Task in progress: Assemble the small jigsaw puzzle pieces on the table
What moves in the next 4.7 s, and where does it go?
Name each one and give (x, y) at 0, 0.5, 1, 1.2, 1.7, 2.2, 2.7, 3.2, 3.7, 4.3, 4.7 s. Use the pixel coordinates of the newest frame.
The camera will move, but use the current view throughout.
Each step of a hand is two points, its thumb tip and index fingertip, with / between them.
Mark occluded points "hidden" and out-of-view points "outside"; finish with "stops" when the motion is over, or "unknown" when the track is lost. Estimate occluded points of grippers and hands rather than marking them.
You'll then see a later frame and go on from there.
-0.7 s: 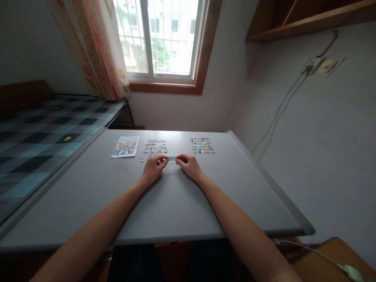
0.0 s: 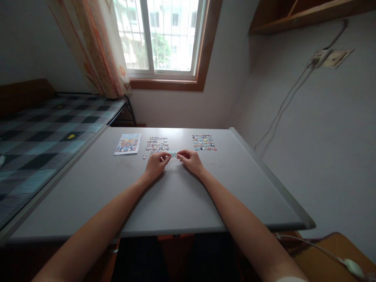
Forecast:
small light blue puzzle piece: (177, 155) (180, 151) (183, 148) (184, 147) (181, 150) (182, 154) stops
left hand: (171, 157)/(172, 157) (172, 158)/(173, 157) (178, 164)/(178, 156) (177, 164)/(177, 158) (174, 164)/(175, 156) stops
right hand: (177, 155)/(176, 156) (182, 151)/(181, 151) (187, 148)/(183, 147) (187, 146)/(184, 145) (185, 150)/(181, 148) (186, 151)/(182, 149) (185, 151)/(182, 151) (185, 152)/(182, 151) (184, 153)/(181, 153) stops

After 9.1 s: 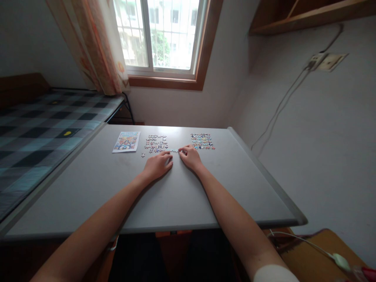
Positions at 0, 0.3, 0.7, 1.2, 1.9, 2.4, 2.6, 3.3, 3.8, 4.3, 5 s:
small pale blue puzzle piece: (164, 139) (164, 139) (164, 139) (164, 139) (164, 139) (164, 139) (165, 140) (187, 150) stops
right hand: (181, 152)/(178, 151) (181, 152)/(178, 151) (180, 152)/(178, 151) (181, 152)/(178, 151) (182, 147)/(180, 146) (170, 139)/(165, 138) (171, 141)/(165, 140) (188, 151)/(186, 148) (188, 153)/(188, 152) (186, 153)/(185, 152) (186, 152)/(185, 151)

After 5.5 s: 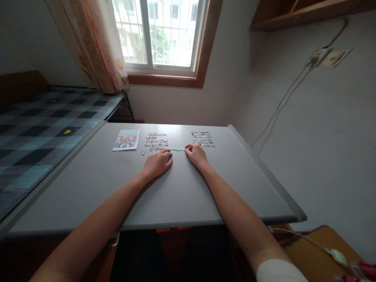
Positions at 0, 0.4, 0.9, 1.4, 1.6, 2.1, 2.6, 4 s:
right hand: (186, 149)/(185, 150) (186, 149)/(184, 149) (186, 151)/(184, 150) (185, 151)/(183, 150) (185, 151)/(183, 150) (185, 151)/(183, 150) (185, 151)/(183, 150) (176, 155)/(175, 149)

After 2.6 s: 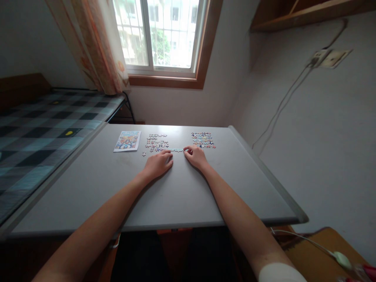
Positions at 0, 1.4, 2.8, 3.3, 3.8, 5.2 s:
right hand: (185, 152)/(183, 151) (177, 156)/(176, 150) (180, 155)/(179, 148) stops

